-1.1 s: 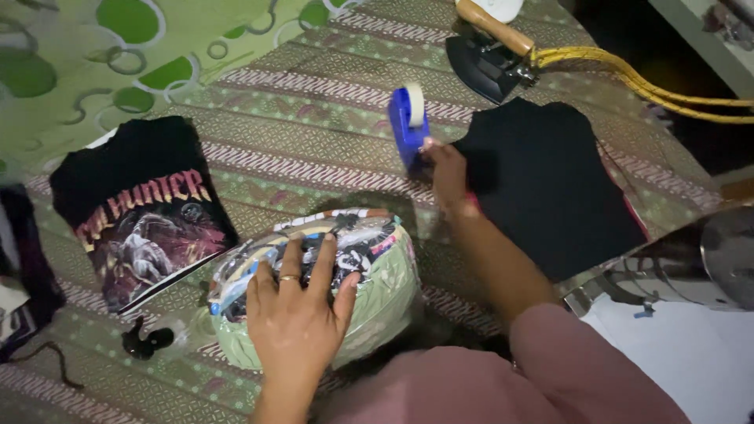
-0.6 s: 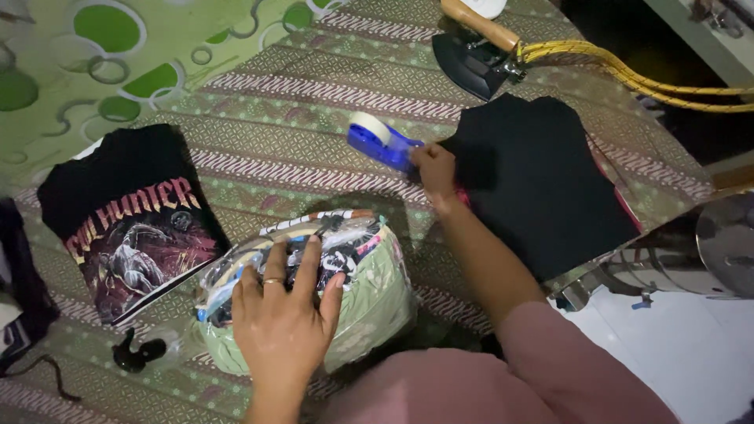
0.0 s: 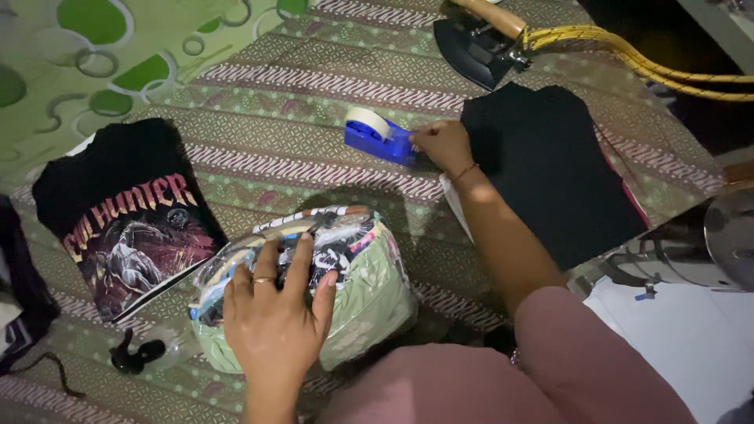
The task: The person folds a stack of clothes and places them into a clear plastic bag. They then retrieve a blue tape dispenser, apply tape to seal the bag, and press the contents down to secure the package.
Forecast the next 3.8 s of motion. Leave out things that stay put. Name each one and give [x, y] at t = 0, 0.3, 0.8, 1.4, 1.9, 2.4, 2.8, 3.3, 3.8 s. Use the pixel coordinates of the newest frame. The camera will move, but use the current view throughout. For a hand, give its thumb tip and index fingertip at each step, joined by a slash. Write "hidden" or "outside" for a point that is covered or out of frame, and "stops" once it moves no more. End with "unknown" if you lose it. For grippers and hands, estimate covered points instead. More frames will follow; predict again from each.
blue tape dispenser: [378, 137] [375, 148] [371, 160] [356, 162] [351, 171] [348, 181] stops
clear plastic bag of folded clothes: [304, 290] [302, 290] [305, 310] [368, 334] [371, 319] stops
left hand: [329, 271]/[302, 237] [326, 270]/[301, 236] [357, 306]/[325, 263] [415, 379]/[415, 321] [333, 203]/[297, 161] [348, 201]/[325, 172] stops
right hand: [415, 141]/[422, 143] [413, 144]/[419, 148] [408, 156]/[417, 160] [385, 160]/[388, 163] [386, 172]/[387, 169] [390, 170]/[391, 172] [395, 161]/[401, 165] [393, 176]/[395, 173] [386, 172]/[387, 168]

